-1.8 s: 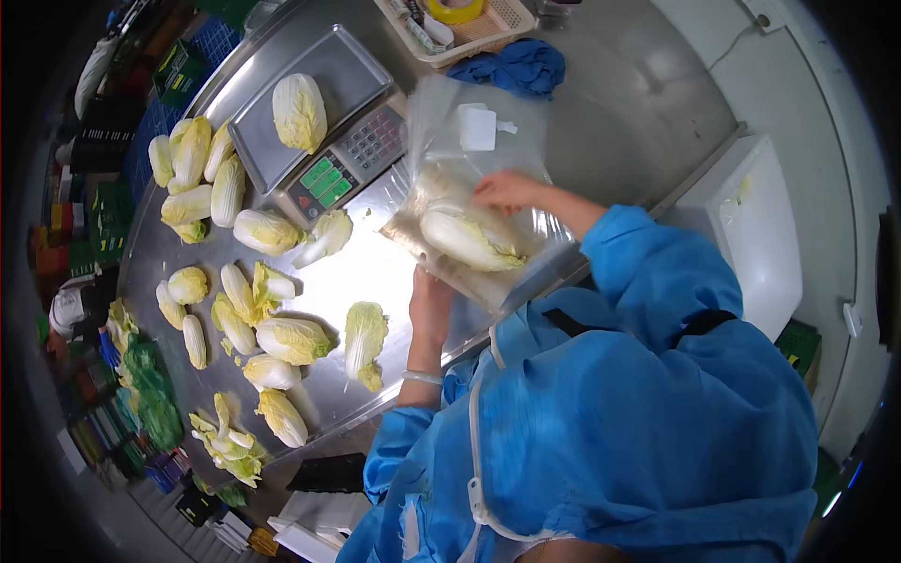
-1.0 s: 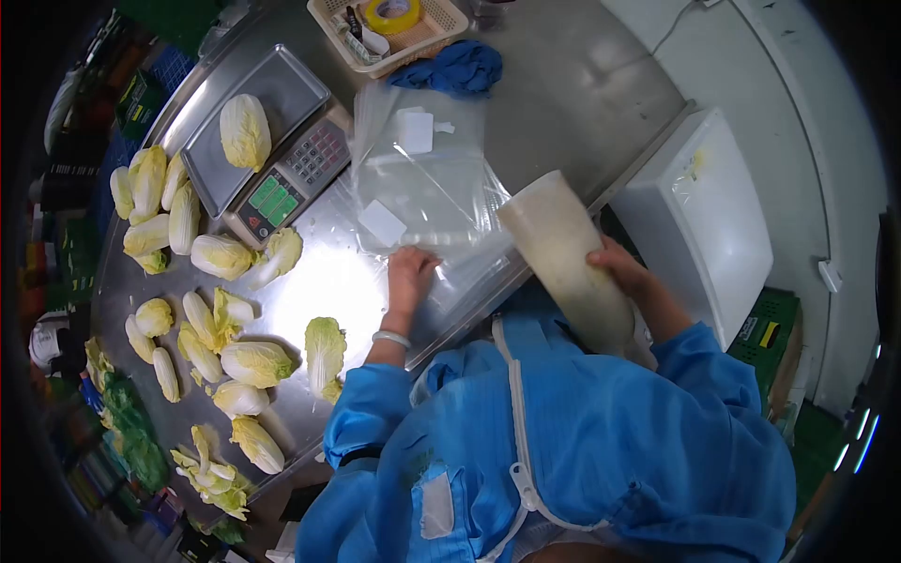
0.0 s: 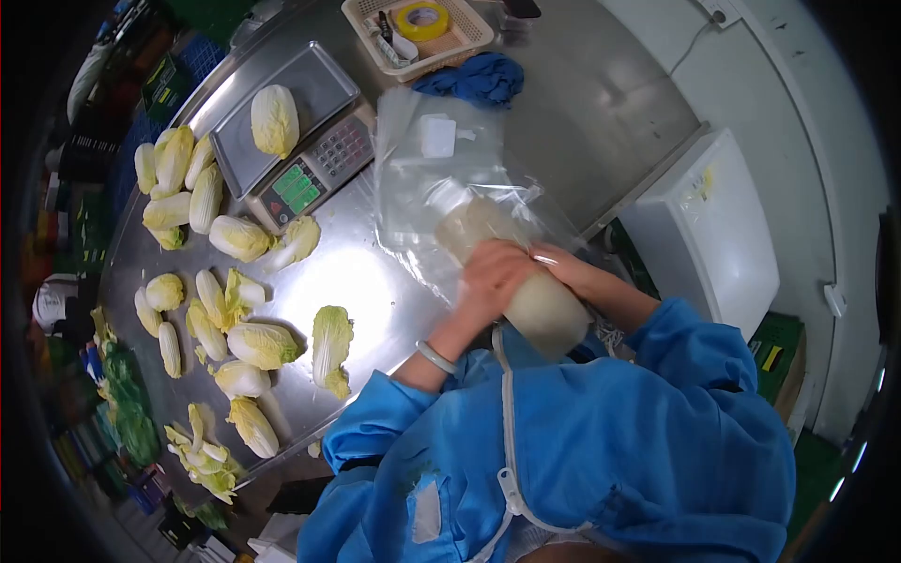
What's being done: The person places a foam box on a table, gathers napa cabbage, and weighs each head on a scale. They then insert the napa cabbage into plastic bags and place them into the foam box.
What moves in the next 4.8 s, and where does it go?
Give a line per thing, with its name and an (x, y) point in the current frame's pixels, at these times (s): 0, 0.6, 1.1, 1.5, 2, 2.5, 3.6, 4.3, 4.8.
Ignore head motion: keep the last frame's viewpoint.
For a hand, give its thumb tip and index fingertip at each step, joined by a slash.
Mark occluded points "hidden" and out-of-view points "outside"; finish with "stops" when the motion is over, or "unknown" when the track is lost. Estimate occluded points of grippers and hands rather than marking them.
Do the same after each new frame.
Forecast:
pale napa cabbage: (524, 289) (466, 259) (430, 265) (414, 268) (408, 284) (454, 315) (449, 315) (452, 317) (441, 305)
stained translucent plastic sheet: (511, 274) (465, 254) (448, 256) (542, 57) (508, 117) stops
clear labelled plastic bag: (472, 232) (465, 244) (442, 268) (427, 264) (424, 295) (471, 334) (474, 338) (462, 324) (452, 313)
left hand: (527, 270)/(525, 266) (476, 289)/(494, 296) (409, 301)/(433, 300) (382, 300)/(405, 302) (372, 329)/(396, 322) (468, 388)/(478, 379) (480, 392)/(482, 378) (432, 343)/(444, 359) (431, 342)/(443, 351)
right hand: (523, 250)/(510, 249) (478, 229)/(477, 230) (457, 320)/(448, 291) (612, 195)/(611, 171) (487, 239)/(480, 232) (525, 369)/(516, 364) (540, 334)/(525, 334) (495, 300)/(510, 301) (469, 348)/(447, 341)

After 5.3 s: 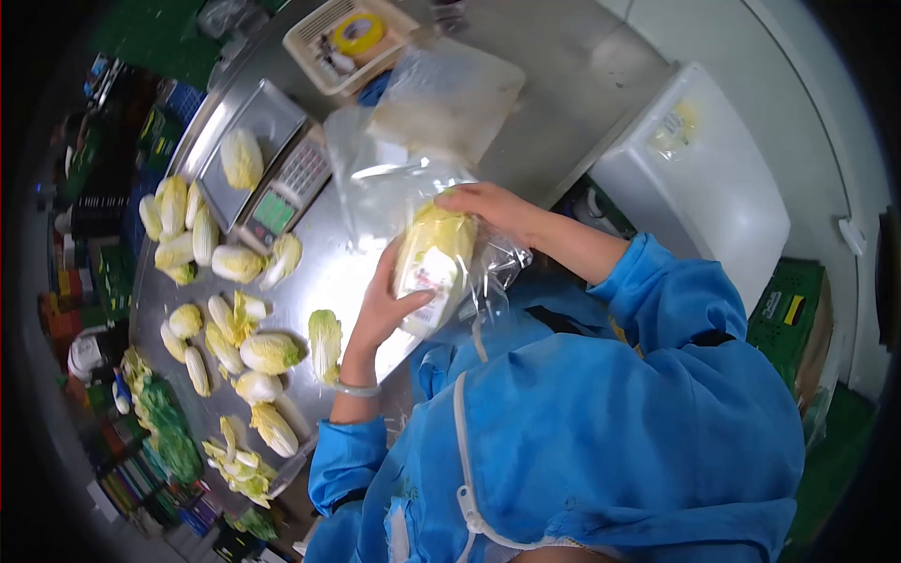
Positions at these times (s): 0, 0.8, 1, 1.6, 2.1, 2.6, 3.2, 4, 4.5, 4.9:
pale napa cabbage: (434, 265) (721, 161) (690, 146) (688, 159) stops
pale yellow napa cabbage: (241, 158) (241, 158) (241, 158) (241, 158) (241, 158) (239, 153) (376, 244) (387, 248) (531, 241) (514, 256)
stained translucent plastic sheet: (448, 103) (448, 103) (448, 103) (448, 103) (381, 180) (349, 252) (350, 257) (378, 245) (523, 235) (509, 255)
clear labelled plastic bag: (442, 265) (713, 165) (686, 152) (693, 166) stops
clear labelled plastic bag: hidden hidden hidden hidden hidden hidden hidden (389, 203) (403, 206) (409, 198)
left hand: (430, 290)/(407, 236) (651, 184)/(651, 137) (656, 203)/(659, 155) (517, 228)/(495, 199) (298, 303)/(285, 297) (250, 148)/(212, 153) (309, 280)/(287, 281) (381, 252)/(350, 248) (386, 254)/(381, 247) (424, 210)/(425, 207)
right hand: (439, 196)/(433, 210) (706, 165)/(722, 174) (691, 151)/(682, 153) (536, 163)/(530, 117) (395, 234)/(395, 225) (355, 268)/(351, 253) (349, 250)/(366, 205) (371, 222)/(376, 225) (517, 215)/(510, 225) (491, 231)/(490, 239)

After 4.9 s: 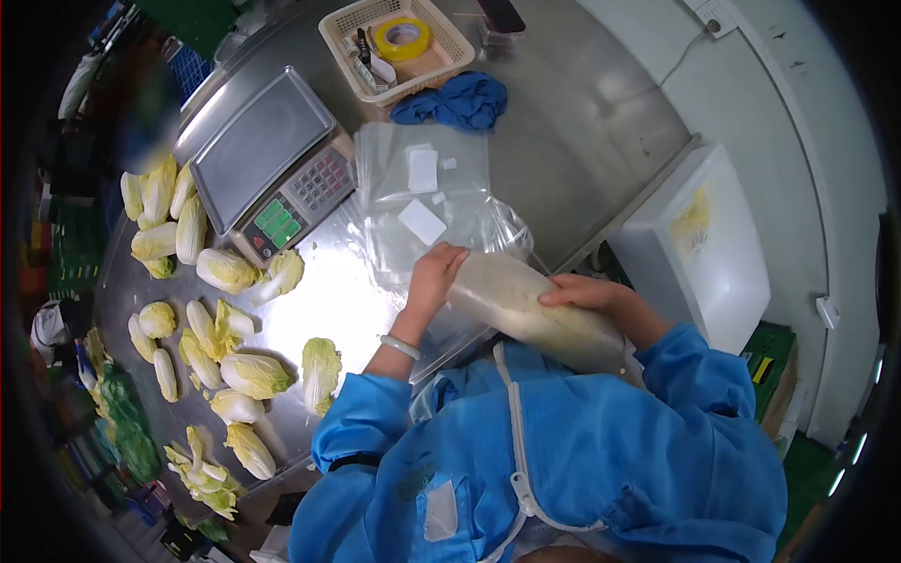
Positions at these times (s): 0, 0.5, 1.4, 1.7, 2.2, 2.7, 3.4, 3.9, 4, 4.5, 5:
pale yellow napa cabbage: (549, 318) (510, 276) (438, 326) (415, 327) (405, 325) (423, 332) (437, 349) stops
stained translucent plastic sheet: (535, 311) (503, 268) (448, 313) (436, 297) (406, 87) (431, 165) stops
clear labelled plastic bag: (443, 239) (508, 235) (436, 344) (424, 354) (414, 349) (450, 362) (486, 397) (482, 394) (481, 393) (474, 395) (469, 388)
left hand: (464, 258)/(464, 254) (537, 270)/(542, 262) (422, 369)/(449, 367) (394, 374)/(424, 370) (374, 375)/(408, 371) (431, 411)/(446, 403) (473, 428)/(478, 417) (475, 428)/(474, 415) (475, 430)/(471, 415) (463, 436)/(444, 420) (470, 428)/(465, 416)
right hand: (540, 296)/(527, 298) (524, 257)/(512, 253) (456, 343)/(449, 303) (453, 379)/(445, 368) (469, 302)/(425, 262) (512, 334)/(506, 332) (536, 423)/(528, 418) (510, 449)/(508, 438) (499, 442)/(497, 434) (567, 407)/(563, 398) (526, 364)/(509, 366)

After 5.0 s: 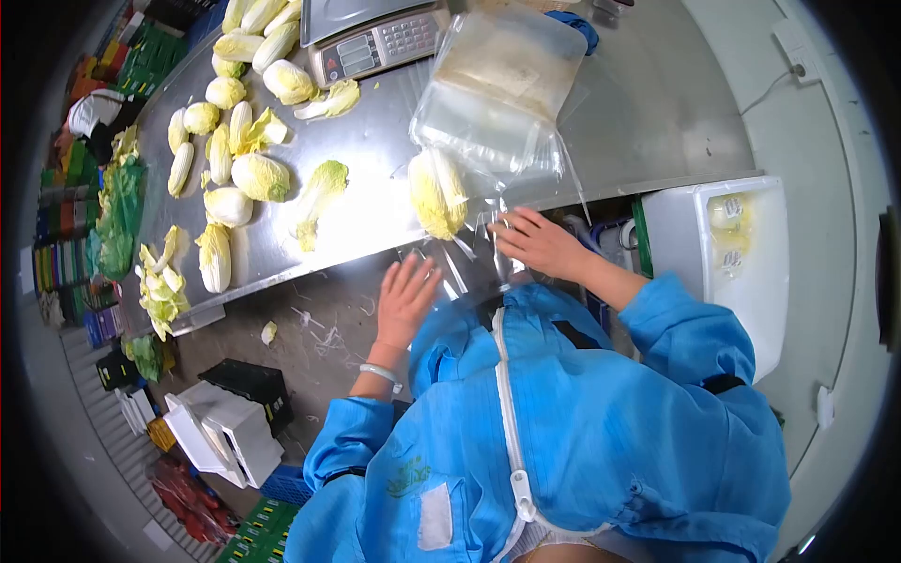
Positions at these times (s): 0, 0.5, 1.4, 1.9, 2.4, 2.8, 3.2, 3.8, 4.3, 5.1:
pale yellow napa cabbage: (438, 193) (435, 207) (432, 175) (695, 156) (742, 292) (721, 271) (735, 248) stops
green-tipped napa cabbage: (262, 177) (262, 177) (262, 177) (262, 177) (262, 177) (262, 177) (262, 177) (254, 148) outside outside
plump white-yellow napa cabbage: (289, 82) (289, 82) (289, 82) (289, 82) (289, 82) (289, 82) (289, 82) (289, 82) (290, 82) (312, 14)
clear labelled plastic bag: (453, 218) (437, 203) (432, 162) (744, 161) (753, 291) (727, 269) (744, 243) hidden hidden hidden
left hand: (431, 292)/(433, 267) (389, 224)/(402, 245) (422, 210)/(421, 158) (654, 189)/(650, 148) (582, 190)/(574, 193) (539, 202)/(537, 206) (411, 172)/(407, 165) (246, 152)/(260, 148) (287, 69)/(256, 80) outside
right hand: (520, 250)/(502, 241) (488, 193)/(494, 215) (439, 194)/(440, 156) (686, 184)/(680, 167) (733, 289)/(737, 305) (712, 293)/(713, 302) (558, 137)/(555, 97) (339, 141)/(341, 114) (357, 12)/outside (353, 10)/outside

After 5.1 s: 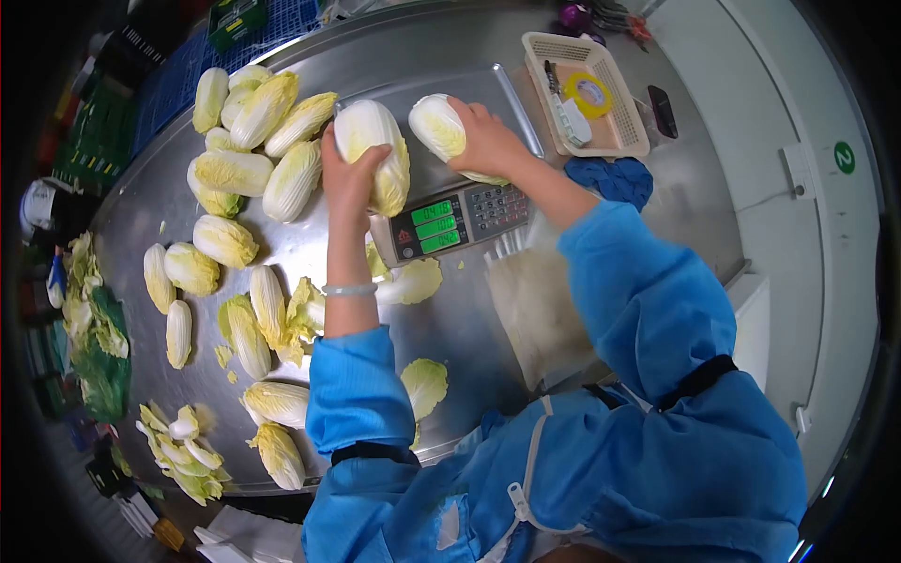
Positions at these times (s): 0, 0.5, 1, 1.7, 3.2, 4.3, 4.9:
green-tipped napa cabbage: (453, 137) (563, 292) (569, 312) (687, 382) (653, 364) (606, 371) (595, 390)
plump white-yellow napa cabbage: (373, 155) (402, 155) stops
stained translucent plastic sheet: (546, 317) (546, 317) (559, 307) (669, 370) (605, 337) (647, 206) (646, 226)
clear labelled plastic bag: hidden hidden (598, 294) (585, 290) (642, 331) (592, 367) (582, 398)
left hand: (386, 149)/(341, 125) (443, 188)/(403, 162) (549, 317)/(533, 307) (598, 340)/(594, 330) (672, 360)/(655, 333) (578, 399)/(589, 404) (561, 445)/(570, 441)
right hand: (449, 169)/(460, 106) (556, 320)/(577, 270) (582, 298)/(574, 284) (698, 365)/(676, 350) (672, 343)/(655, 320) (674, 357)/(680, 329) (642, 405)/(638, 404)

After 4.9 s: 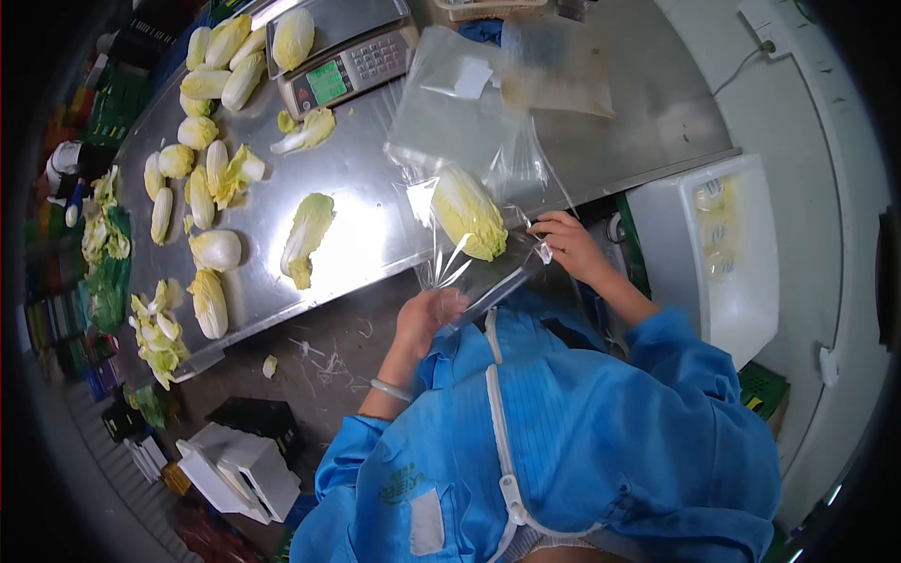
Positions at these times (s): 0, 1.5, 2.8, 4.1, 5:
green-tipped napa cabbage: (469, 214) (467, 216) (497, 193) (713, 296) hidden
stained translucent plastic sheet: (556, 66) (556, 66) (556, 66) (556, 66) (476, 87)
clear labelled plastic bag: (472, 239) (475, 244) (491, 190) (710, 299) hidden
left hand: (434, 288)/(454, 291) (446, 306)/(446, 294) (450, 180)/(466, 172) (559, 192)/(552, 196) (298, 51)/(270, 42)
right hand: (546, 248)/(537, 244) (542, 264)/(547, 261) (520, 160)/(518, 165) (717, 308)/(715, 317) (439, 135)/(441, 121)

